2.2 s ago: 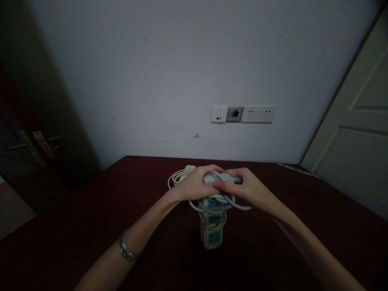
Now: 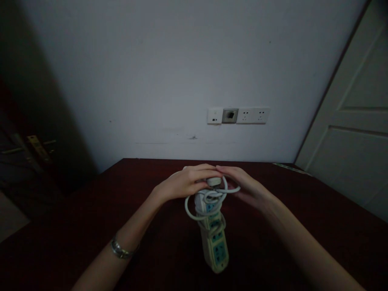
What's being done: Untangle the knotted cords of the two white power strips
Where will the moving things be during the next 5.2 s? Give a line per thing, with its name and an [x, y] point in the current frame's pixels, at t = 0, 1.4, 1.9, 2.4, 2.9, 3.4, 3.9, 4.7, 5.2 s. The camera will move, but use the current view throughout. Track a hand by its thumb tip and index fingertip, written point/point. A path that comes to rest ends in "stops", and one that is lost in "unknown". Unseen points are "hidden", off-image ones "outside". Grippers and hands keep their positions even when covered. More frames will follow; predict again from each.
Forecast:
white power strip with blue sockets: [212, 227] [242, 188] [243, 198] [244, 202] [242, 193] [242, 195] [240, 214] [225, 209] [229, 209]
left hand: [209, 186]/[225, 179] [196, 183]/[201, 176] [192, 186]/[206, 173] [214, 196]/[219, 182] [235, 209]/[232, 189] [226, 190]/[218, 171] [219, 190]/[209, 179] [197, 152]/[204, 161] [201, 166]/[202, 144]
right hand: [215, 169]/[215, 176] [227, 176]/[224, 161] [225, 185]/[216, 170] [222, 186]/[216, 175] [225, 177]/[221, 169] [223, 175]/[221, 168] [212, 199]/[211, 189] [210, 198]/[200, 181] [212, 198]/[203, 188]

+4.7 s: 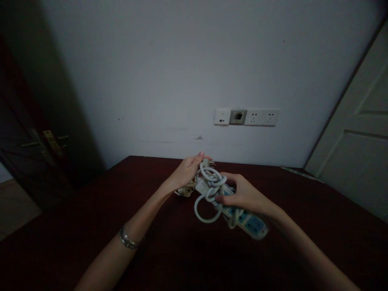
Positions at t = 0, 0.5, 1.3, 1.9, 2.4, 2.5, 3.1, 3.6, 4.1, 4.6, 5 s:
white power strip with blue sockets: [233, 212] [238, 212] [245, 209] [242, 211] [243, 215] [243, 216] [248, 203] [247, 198] [243, 199] [233, 205] [227, 193]
left hand: [205, 152]/[212, 162] [210, 166]/[211, 145] [210, 174]/[220, 172] [216, 184]/[216, 182] [217, 185]/[219, 180] [218, 183]/[218, 177] [206, 178]/[217, 180] [210, 174]/[219, 170] [211, 183]/[214, 166] [209, 189]/[208, 171] [195, 168]/[197, 165]
right hand: [218, 200]/[207, 181] [219, 200]/[210, 189] [221, 187]/[215, 179] [220, 183]/[218, 168] [221, 187]/[217, 173] [219, 187]/[217, 174] [223, 175]/[219, 172] [227, 169]/[224, 170] [223, 172]/[222, 174] [220, 180]/[220, 180] [221, 175]/[222, 180]

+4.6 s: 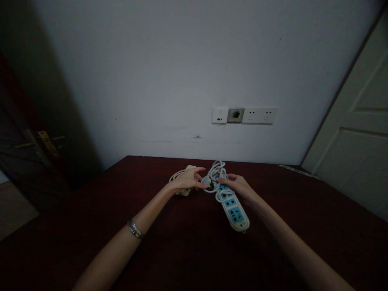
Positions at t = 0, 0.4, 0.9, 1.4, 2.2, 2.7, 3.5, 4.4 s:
white power strip with blue sockets: [230, 203] [218, 192] [217, 185] stops
left hand: [206, 188]/[206, 170] [193, 167]/[195, 164] [180, 165]/[182, 164] [177, 169]/[179, 168] [182, 177]/[181, 179] [183, 180]/[181, 179] [186, 176]/[189, 174] [186, 175]/[192, 172]
right hand: [217, 179]/[218, 178] [218, 174]/[220, 178] [217, 169]/[220, 173] [219, 166]/[224, 165] [191, 178]/[193, 175] stops

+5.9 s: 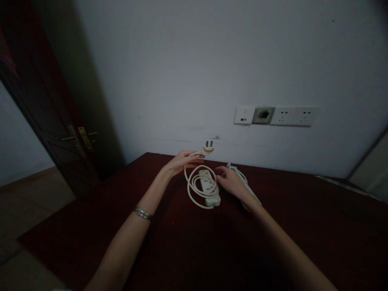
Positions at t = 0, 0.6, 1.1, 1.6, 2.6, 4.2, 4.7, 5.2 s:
cream-white power strip with cord: [209, 188] [210, 189] [208, 189] [212, 192] [204, 189] [195, 185] [195, 191] [196, 189]
left hand: [201, 157]/[205, 156] [219, 166]/[228, 157] [216, 155]/[220, 149] [227, 186]/[223, 175] [195, 162]/[187, 173] [169, 165]/[169, 161] [228, 205]/[247, 202] [223, 159]/[223, 161]
right hand: [216, 177]/[214, 170] [208, 168]/[202, 164] [217, 161]/[213, 156] [230, 149]/[228, 144] [281, 140]/[279, 139] unknown

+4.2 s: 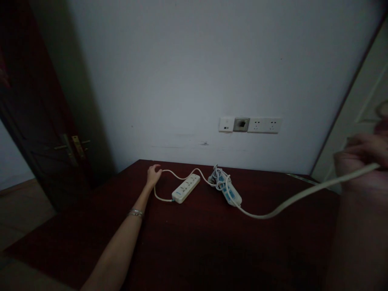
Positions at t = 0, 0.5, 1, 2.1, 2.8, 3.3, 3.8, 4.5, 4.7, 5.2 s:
left hand: [163, 170]/[162, 166] [214, 200]/[229, 197] [208, 161]/[209, 163] [180, 129]/[190, 125] [168, 127]/[177, 127] [207, 155]/[210, 150] [211, 170]/[215, 173] [201, 171]/[205, 175] [212, 192]/[217, 195] [214, 156]/[217, 161]

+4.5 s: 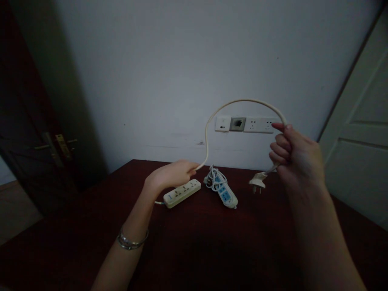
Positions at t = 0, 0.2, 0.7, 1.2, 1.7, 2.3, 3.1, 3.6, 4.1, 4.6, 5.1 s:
left hand: [197, 173]/[200, 177] [208, 196]/[213, 199] [210, 158]/[213, 163] [192, 147]/[193, 152] [206, 172]/[219, 153] [217, 180]/[215, 186] [208, 165]/[202, 172] [207, 159]/[201, 167] [208, 158]/[204, 166] [215, 162]/[210, 172] [211, 153]/[210, 165]
right hand: [281, 126]/[272, 127] [248, 139]/[241, 140] [226, 156]/[221, 182] [222, 177]/[224, 186] [221, 180]/[229, 190] [219, 182]/[223, 189] [232, 183]/[221, 181] [228, 185]/[228, 185] [238, 181]/[243, 184] [238, 176]/[242, 178] [233, 170]/[237, 161]

